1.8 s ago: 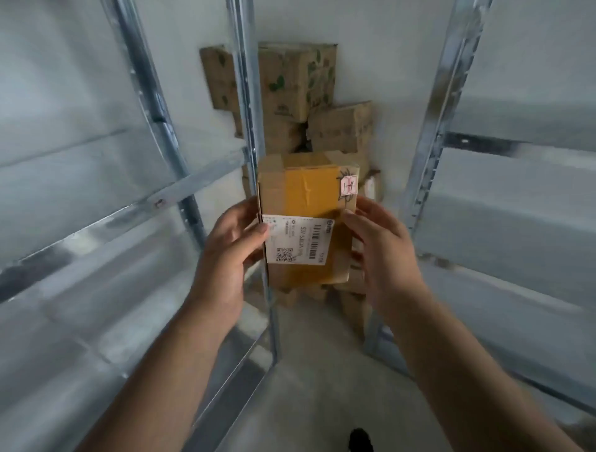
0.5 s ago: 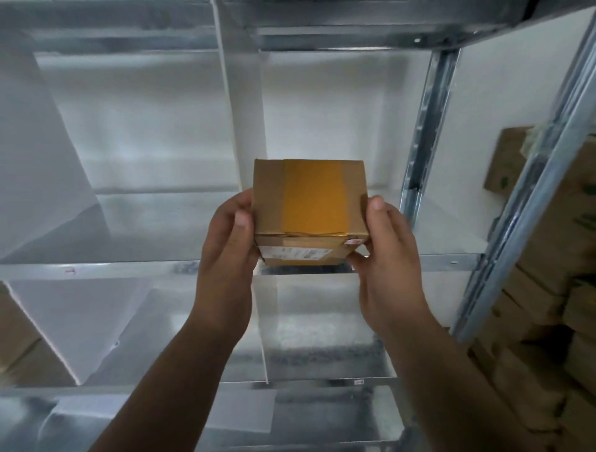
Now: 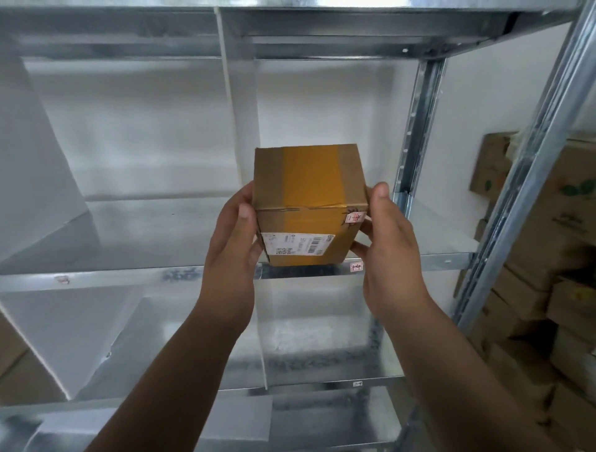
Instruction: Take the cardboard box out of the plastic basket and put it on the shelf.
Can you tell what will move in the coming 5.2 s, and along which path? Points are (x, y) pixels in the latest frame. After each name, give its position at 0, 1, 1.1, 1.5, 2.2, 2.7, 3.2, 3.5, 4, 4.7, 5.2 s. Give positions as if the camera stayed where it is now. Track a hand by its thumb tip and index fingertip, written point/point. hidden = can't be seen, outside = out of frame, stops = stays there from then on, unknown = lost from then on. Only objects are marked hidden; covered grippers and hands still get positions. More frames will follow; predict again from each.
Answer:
cardboard box with wide yellow tape: (309, 205) (300, 213) (299, 211) (297, 203) (293, 193) (293, 193) (298, 197) (298, 197) hidden hidden hidden
left hand: (244, 202)/(261, 182) (280, 224)/(269, 203) (279, 225)/(267, 201) (277, 218)/(259, 191) (272, 207)/(258, 181) (279, 218)/(260, 197) (301, 246)/(290, 233) (215, 300)/(218, 283) outside unknown
right hand: (378, 187)/(345, 190) (309, 225)/(329, 193) (309, 222)/(327, 192) (308, 214)/(325, 186) (306, 205)/(321, 177) (306, 215)/(329, 180) (310, 238)/(308, 235) (231, 290)/(232, 279) outside unknown

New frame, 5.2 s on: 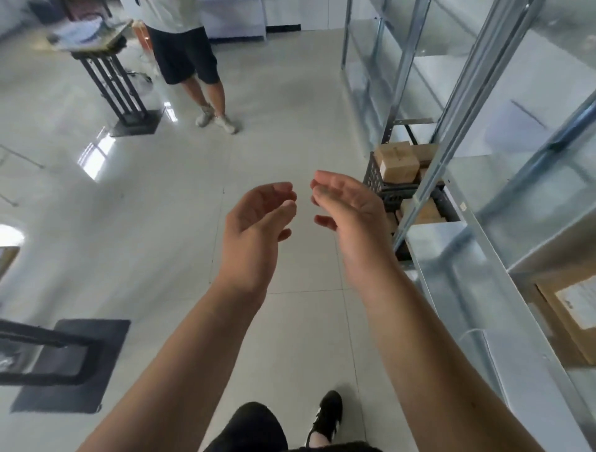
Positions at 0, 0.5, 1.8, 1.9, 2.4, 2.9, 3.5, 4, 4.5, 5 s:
cardboard box with green print and white label: hidden (380, 216) (380, 216) (380, 216) (380, 216) (380, 216) (385, 221) (384, 222) (387, 218) (398, 195)
left hand: (291, 206)/(293, 190) (276, 108)/(280, 105) (408, 92)/(409, 95) (416, 97)/(417, 101) (431, 136)/(430, 140) (400, 192)/(396, 196) (385, 216)/(382, 214) (386, 218)/(383, 215) (387, 213)/(385, 212) (403, 185)/(399, 187)
right hand: (315, 190)/(315, 176) (294, 114)/(295, 110) (407, 102)/(404, 104) (413, 109)/(411, 108) (425, 151)/(423, 156) (401, 203)/(399, 210) (387, 224)/(391, 231) (384, 227)/(388, 236) (386, 220)/(392, 230) (399, 199)/(406, 209)

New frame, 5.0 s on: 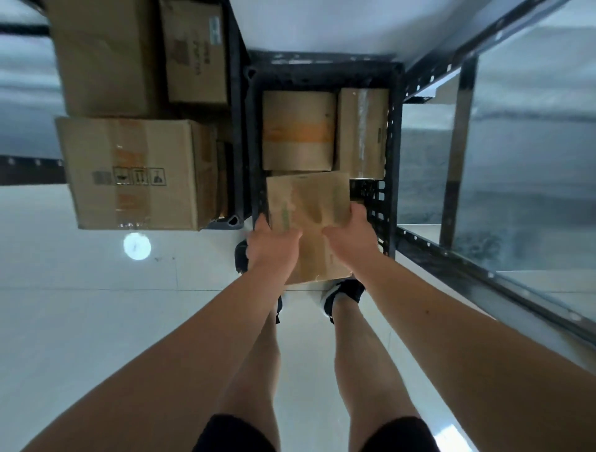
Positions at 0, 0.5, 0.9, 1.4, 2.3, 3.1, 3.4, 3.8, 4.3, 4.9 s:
cardboard box with green print and white label: (310, 226) (314, 147) hidden hidden hidden hidden hidden hidden hidden hidden
left hand: (300, 224)/(279, 213) (253, 242)/(197, 101) unknown
right hand: (328, 230)/(345, 207) (389, 215)/(475, 85) unknown

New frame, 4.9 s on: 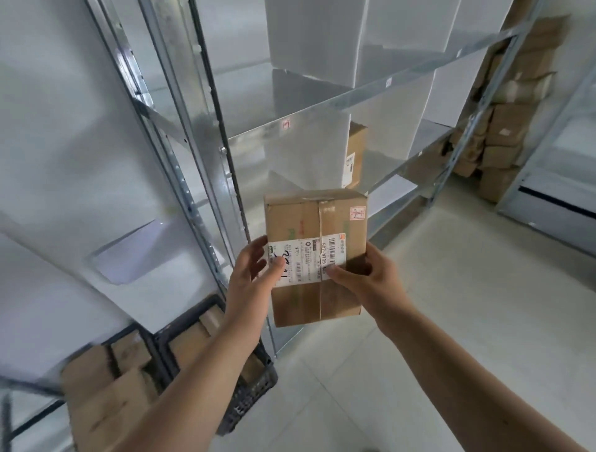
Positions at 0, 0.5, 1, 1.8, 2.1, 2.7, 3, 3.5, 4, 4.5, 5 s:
cardboard box with green print and white label: (317, 257) (338, 254) (313, 231) (265, 219) (250, 215) (234, 212) (237, 212) stops
left hand: (284, 255)/(271, 236) (326, 268)/(311, 248) (313, 254)/(292, 241) (270, 246)/(257, 234) (257, 243)/(241, 231) (239, 237)/(226, 231) (245, 234)/(226, 240) (308, 263)/(292, 272) (269, 350)/(266, 346) (218, 358)/(218, 357) (187, 350)/(189, 350)
right hand: (325, 270)/(336, 248) (356, 260)/(357, 240) (330, 245)/(330, 226) (291, 229)/(283, 207) (277, 224)/(271, 202) (262, 221)/(259, 206) (274, 225)/(272, 211) (310, 270)/(302, 266) (280, 336)/(273, 334) (234, 346)/(236, 341) (209, 337)/(217, 333)

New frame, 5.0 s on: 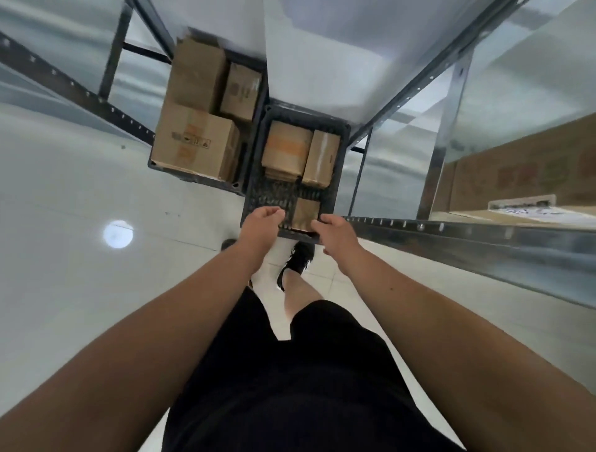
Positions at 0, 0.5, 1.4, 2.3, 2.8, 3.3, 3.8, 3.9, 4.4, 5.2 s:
small cardboard box with 2-3 sticker: (304, 214) (304, 214) (305, 213) (289, 210) (283, 156) outside hidden hidden hidden hidden
left hand: (281, 210)/(283, 211) (281, 197)/(280, 201) (293, 208)/(293, 211) (281, 199)/(281, 199) (263, 146)/(265, 134) outside unknown
right hand: (310, 221)/(319, 216) (293, 206)/(300, 206) (302, 214)/(314, 211) (295, 202)/(298, 203) (297, 149)/(305, 144) outside unknown

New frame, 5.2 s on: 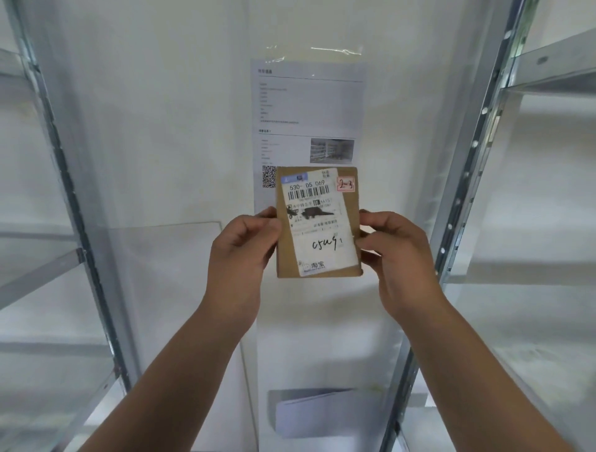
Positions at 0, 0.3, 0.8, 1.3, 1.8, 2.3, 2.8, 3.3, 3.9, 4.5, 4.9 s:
small cardboard box with 2-3 sticker: (319, 222) (317, 240) (317, 324) (362, 425) hidden hidden hidden hidden hidden hidden hidden
left hand: (277, 230)/(278, 236) (291, 253)/(278, 214) (294, 329)/(287, 301) (343, 427)/(332, 376) unknown
right hand: (360, 245)/(355, 226) (352, 256)/(351, 218) (339, 335)/(349, 309) (388, 451)/(402, 409) unknown

